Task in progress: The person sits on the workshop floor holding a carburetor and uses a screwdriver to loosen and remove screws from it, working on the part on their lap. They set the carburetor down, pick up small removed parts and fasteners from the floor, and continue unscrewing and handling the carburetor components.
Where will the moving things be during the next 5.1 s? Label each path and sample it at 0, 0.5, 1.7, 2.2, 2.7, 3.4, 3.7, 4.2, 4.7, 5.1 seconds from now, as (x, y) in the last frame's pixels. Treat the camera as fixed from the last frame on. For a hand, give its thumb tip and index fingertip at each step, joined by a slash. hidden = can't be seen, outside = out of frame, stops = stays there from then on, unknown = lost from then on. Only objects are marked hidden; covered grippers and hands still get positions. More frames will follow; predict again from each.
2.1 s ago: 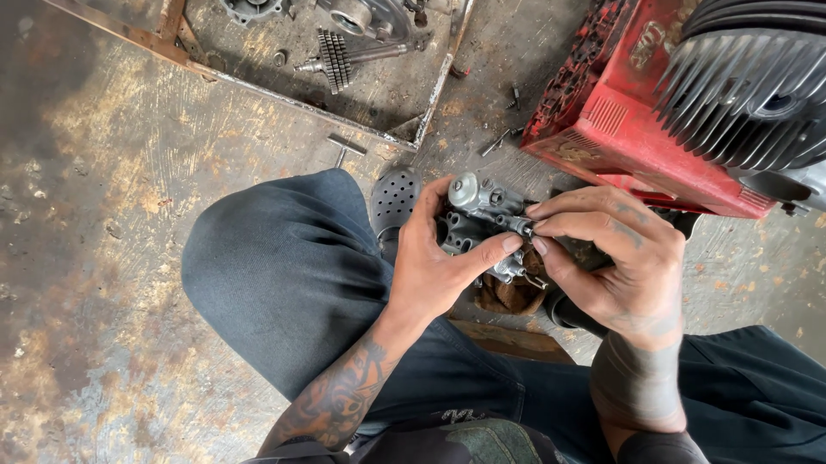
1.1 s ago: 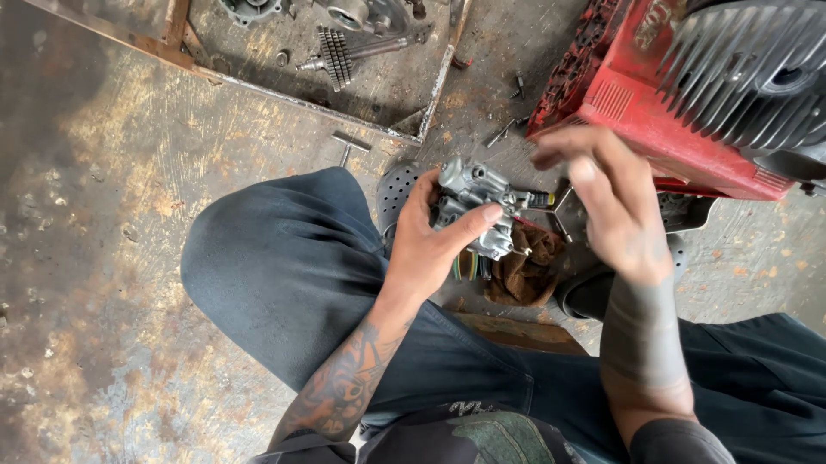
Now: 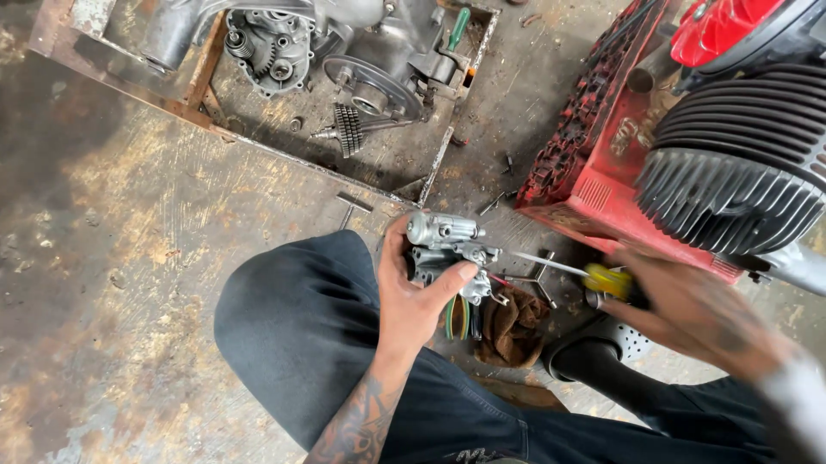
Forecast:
grey metal carburetor: (448, 255) (459, 262) (467, 265) stops
screwdriver with yellow and black handle: (604, 280) (704, 339) (684, 358) (684, 336) (670, 334) (660, 337) (659, 336) (656, 330) (645, 328) (630, 320)
left hand: (471, 273)/(429, 216) (487, 279)/(442, 223) (496, 284)/(450, 224) (494, 284)/(449, 227) (498, 285)/(451, 227) (498, 282)/(448, 224) stops
right hand: (609, 307)/(612, 249) (722, 379)/(729, 313) (708, 394)/(721, 341) (714, 373)/(708, 312) (706, 366)/(696, 312) (687, 361)/(712, 322) (677, 372)/(688, 316) (684, 368)/(678, 308) (667, 368)/(666, 310) (671, 343)/(657, 312)

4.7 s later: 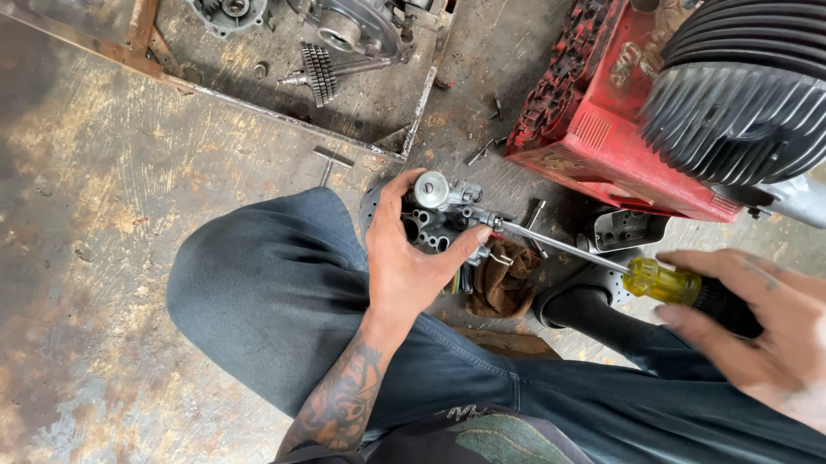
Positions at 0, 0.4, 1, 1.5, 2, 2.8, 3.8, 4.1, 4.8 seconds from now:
grey metal carburetor: (445, 217) (447, 216) (456, 218) (463, 221) (464, 221) (466, 219) (475, 226) (475, 225) (479, 237)
screwdriver with yellow and black handle: (644, 277) (628, 270) (612, 278) (610, 286) (604, 291) (597, 289) (595, 304) (595, 303) (600, 318)
small slotted screw: (498, 223) (498, 219) (497, 223) (498, 230) (497, 232) (498, 229) (506, 240) (504, 240) (513, 253)
left hand: (479, 231)/(422, 178) (483, 231)/(423, 175) (488, 233)/(436, 174) (495, 238)/(446, 172) (494, 240)/(446, 176) (494, 238)/(450, 177) (500, 244)/(463, 178) (500, 248)/(462, 180) (501, 255)/(472, 191)
right hand: (666, 318)/(667, 257) (671, 291)/(657, 260) (668, 285)/(632, 274) (657, 297)/(632, 292) (639, 301)/(612, 284) (621, 284)/(588, 291) (616, 304)/(597, 324) (592, 337)/(607, 316) (616, 311)/(599, 341)

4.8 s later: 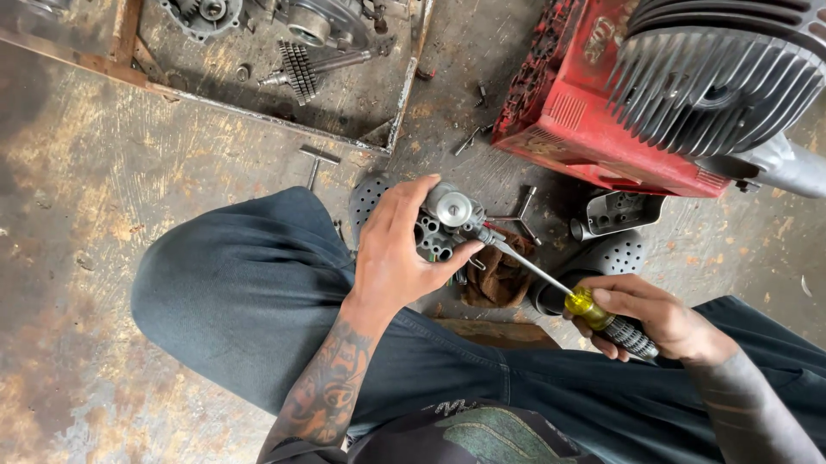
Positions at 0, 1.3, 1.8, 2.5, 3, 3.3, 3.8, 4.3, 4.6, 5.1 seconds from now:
right hand: (596, 294)/(580, 324) (602, 311)/(578, 296) (597, 290)/(576, 322) (589, 308)/(587, 320) (594, 281)/(572, 315) (586, 308)/(584, 312) (584, 292)/(587, 318) (575, 306)/(581, 324) (573, 328)/(575, 313) (576, 325)/(580, 309)

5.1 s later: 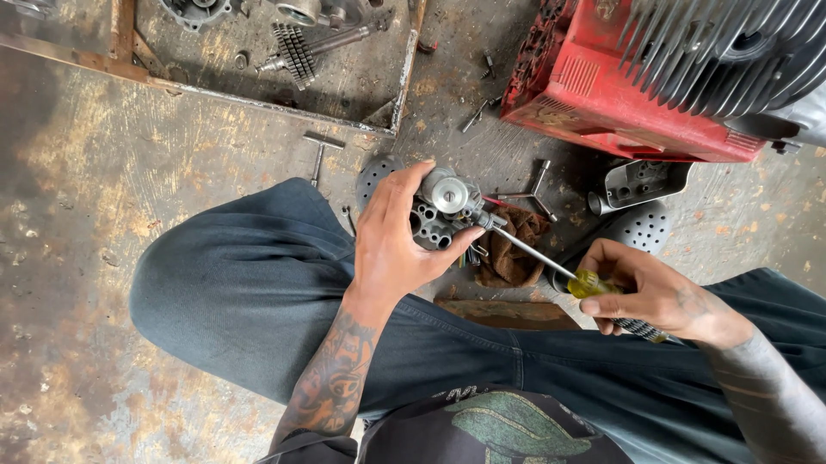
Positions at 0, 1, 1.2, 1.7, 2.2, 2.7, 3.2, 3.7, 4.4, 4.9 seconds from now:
small slotted screw: (492, 224) (491, 226) (490, 225) (488, 225) (486, 229) (483, 223) (484, 224) (485, 228) (484, 233) (478, 236)
right hand: (585, 309)/(589, 292) (587, 307)/(580, 294) (588, 291)/(584, 299) (583, 304)/(586, 292) (594, 278)/(578, 315) (592, 290)/(583, 282) (587, 297)/(582, 286) (578, 305)/(586, 293) (580, 302)/(543, 265) (572, 306)/(530, 269)

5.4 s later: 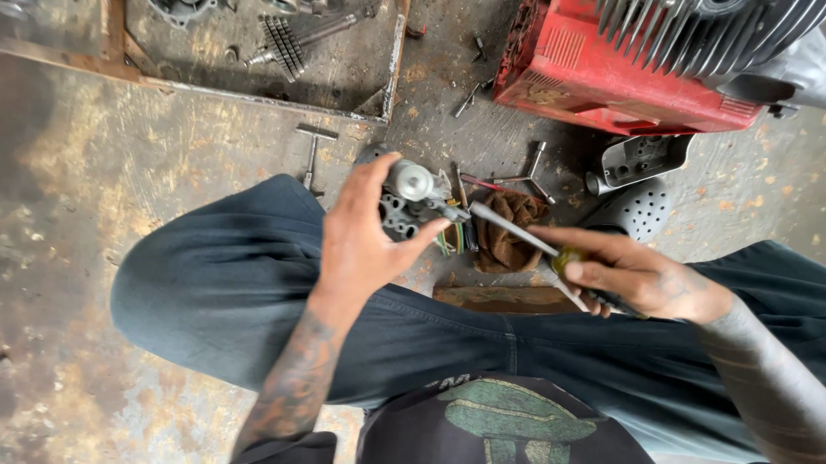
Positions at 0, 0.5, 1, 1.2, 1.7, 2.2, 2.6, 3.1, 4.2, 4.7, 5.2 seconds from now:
grey metal carburetor: (413, 200) (84, 67) (154, 78) (177, 84) (167, 98) (92, 94) (28, 100) (345, 86) (440, 112) (430, 108) (428, 107)
screwdriver with yellow and black handle: (564, 260) (543, 200) (491, 177) (479, 173) (482, 174) (482, 174) (482, 174) (482, 174) hidden hidden hidden
small screw with spring: (487, 85) (487, 85) (487, 85) (487, 85) hidden hidden hidden (497, 155) (481, 189) (488, 174) (489, 170)
left hand: (447, 221)/(394, 154) (143, 102)/outside (99, 58)/(143, 32) (134, 65)/(166, 31) (122, 78)/(188, 53) outside/(99, 31) outside (237, 50)/outside (367, 70)/(498, 60) (368, 67)/(485, 50) (373, 68)/(481, 47)
right hand: (571, 272)/(529, 234) (534, 212)/(531, 195) (470, 192)/(477, 168) (466, 177)/(470, 163) (480, 81)/(483, 81) (482, 88)/(483, 89) (433, 123)/(431, 125) (515, 188)/(508, 170) (492, 213)/(491, 198) (495, 212)/(503, 178) (498, 184)/(498, 181)

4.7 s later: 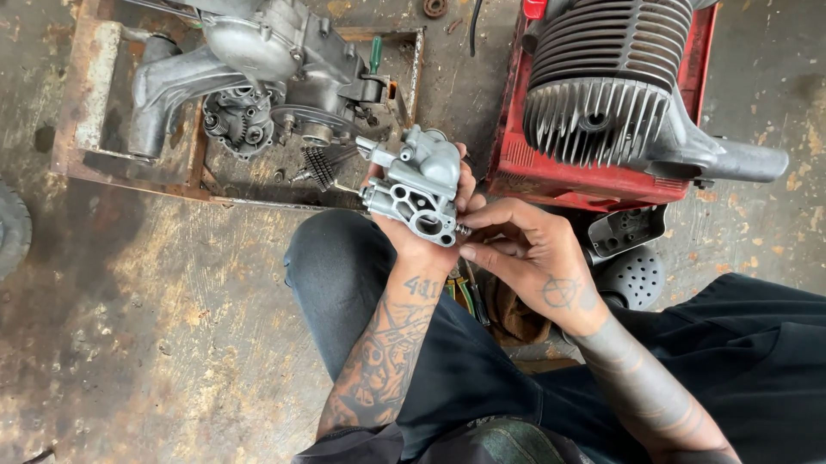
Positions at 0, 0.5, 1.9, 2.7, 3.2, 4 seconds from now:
left hand: (373, 164)/(449, 149) (376, 164)/(445, 147) (368, 166)/(415, 151) (362, 163)/(421, 139) stops
right hand: (465, 251)/(468, 227) (466, 232)/(466, 231) (464, 233)/(468, 243) (469, 219)/(467, 227) (471, 224)/(468, 227) (465, 233)/(473, 257)

